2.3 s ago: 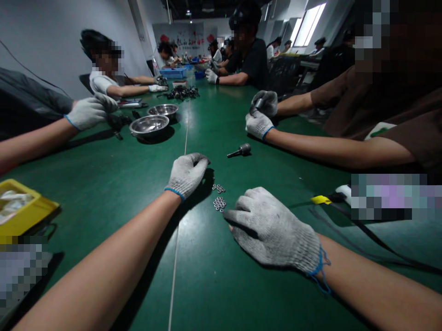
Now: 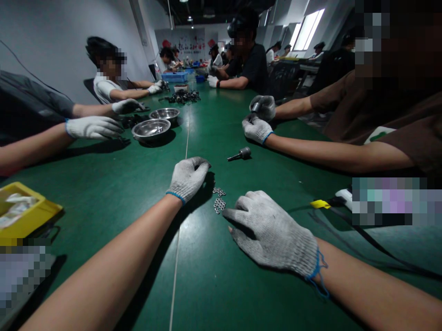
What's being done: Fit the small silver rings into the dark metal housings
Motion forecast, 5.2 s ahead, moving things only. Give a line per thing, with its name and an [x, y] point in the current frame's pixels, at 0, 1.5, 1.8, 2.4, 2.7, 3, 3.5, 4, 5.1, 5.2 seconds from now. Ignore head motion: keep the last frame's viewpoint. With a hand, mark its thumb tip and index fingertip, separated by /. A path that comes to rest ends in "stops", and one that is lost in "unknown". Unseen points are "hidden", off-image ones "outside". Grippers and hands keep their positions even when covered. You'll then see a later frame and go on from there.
left hand: [207, 164]/[211, 168] [210, 210]/[208, 210] [212, 208]/[211, 205] [212, 206]/[213, 205] [213, 205]/[211, 205] [214, 205]/[212, 205] [215, 204]/[208, 186] [218, 207]/[215, 187] [213, 205]/[214, 206] [215, 207]/[215, 206]
right hand: [231, 227]/[224, 217] [228, 213]/[226, 205] [228, 213]/[228, 208] [227, 213]/[227, 206] [224, 211]/[221, 201] [221, 207]/[221, 202] [222, 205]/[224, 186] [223, 207]/[221, 188] [227, 210]/[225, 205] [228, 211]/[225, 206]

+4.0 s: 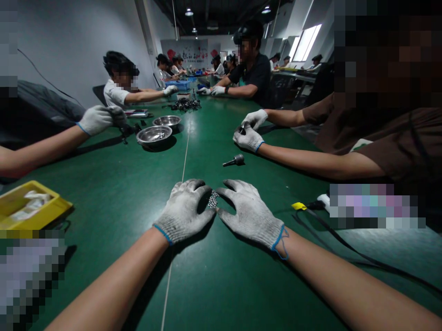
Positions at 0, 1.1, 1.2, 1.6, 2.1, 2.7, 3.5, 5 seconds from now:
left hand: [213, 208]/[211, 190] [208, 206]/[209, 207] [210, 208]/[210, 208] [213, 210]/[209, 193] [216, 216]/[215, 191] [207, 205]/[211, 203] [201, 206]/[208, 205] [195, 200]/[202, 197]
right hand: [217, 209]/[216, 191] [221, 211]/[219, 206] [222, 212]/[220, 208] [221, 218]/[221, 193] [221, 222]/[219, 195] [219, 227]/[218, 197] [223, 220]/[221, 206] [223, 220]/[220, 198]

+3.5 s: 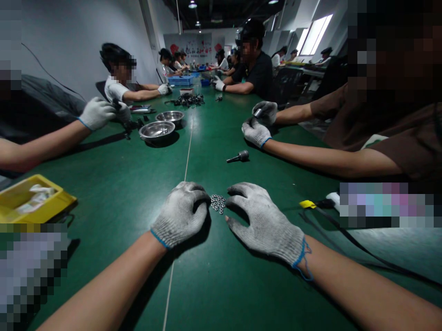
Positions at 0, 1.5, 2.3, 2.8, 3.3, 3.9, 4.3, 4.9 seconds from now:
left hand: [204, 202]/[211, 202] [197, 197]/[205, 194] [209, 209]/[212, 209] [202, 213]/[212, 201] [203, 218]/[214, 205] [201, 218]/[210, 208] [198, 211]/[206, 205] [199, 212]/[205, 207]
right hand: [227, 217]/[225, 203] [227, 217]/[224, 195] [231, 212]/[226, 194] [233, 212]/[225, 198] [232, 210]/[225, 200] [232, 209]/[225, 199] [224, 225]/[215, 210] [221, 240]/[210, 216]

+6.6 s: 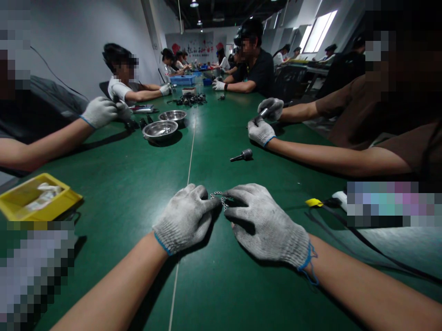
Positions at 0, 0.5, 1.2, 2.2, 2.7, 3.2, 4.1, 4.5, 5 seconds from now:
left hand: [211, 210]/[219, 204] [211, 211]/[221, 205] [213, 214]/[222, 208] [212, 208]/[220, 200] [217, 211]/[226, 199] [218, 213]/[226, 200] [207, 201]/[214, 185] [206, 200]/[214, 188] [204, 197]/[212, 190]
right hand: [233, 225]/[223, 216] [233, 227]/[223, 216] [233, 227]/[223, 217] [239, 213]/[230, 201] [240, 212]/[232, 198] [240, 206]/[235, 196] [235, 215]/[227, 197] stops

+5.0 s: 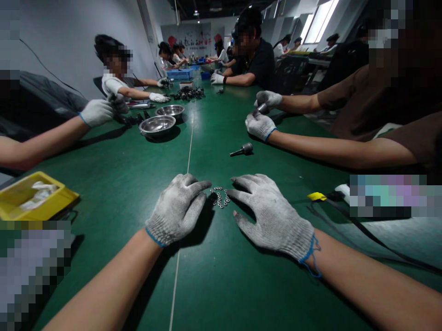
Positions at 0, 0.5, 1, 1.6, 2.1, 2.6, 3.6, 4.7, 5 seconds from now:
left hand: [203, 193]/[211, 185] [205, 194]/[211, 188] [205, 194]/[210, 190] [205, 193]/[210, 189] [204, 193]/[210, 191] [204, 192]/[210, 190] [205, 191]/[210, 191] [197, 193]/[198, 187] [199, 197]/[197, 186]
right hand: [234, 214]/[226, 194] [230, 217]/[224, 194] [228, 217]/[224, 195] [229, 214]/[225, 185] [229, 209]/[226, 185] [233, 203]/[232, 191] [234, 212]/[227, 198] [243, 198]/[235, 182] [243, 198]/[235, 184]

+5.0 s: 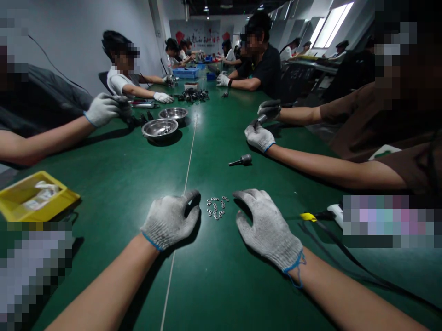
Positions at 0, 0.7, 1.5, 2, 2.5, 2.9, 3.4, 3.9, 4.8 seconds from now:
dark metal housing with shaft: [243, 161] [243, 161] [243, 161] [243, 161] [243, 161] [243, 161] [240, 162] [243, 176] [239, 183]
left hand: [196, 206]/[195, 193] [197, 200]/[195, 194] [195, 191]/[195, 186] [196, 195]/[198, 189] [197, 196]/[198, 191] [208, 183]/[207, 178] [232, 167]/[233, 165] [227, 179]/[234, 174] [200, 202]/[207, 200]
right hand: [239, 210]/[232, 195] [238, 205]/[232, 191] [233, 206]/[225, 195] [234, 208]/[226, 194] [231, 205]/[225, 196] [235, 196]/[230, 187] [244, 189]/[242, 176] [230, 177]/[232, 172] [235, 192]/[232, 185]

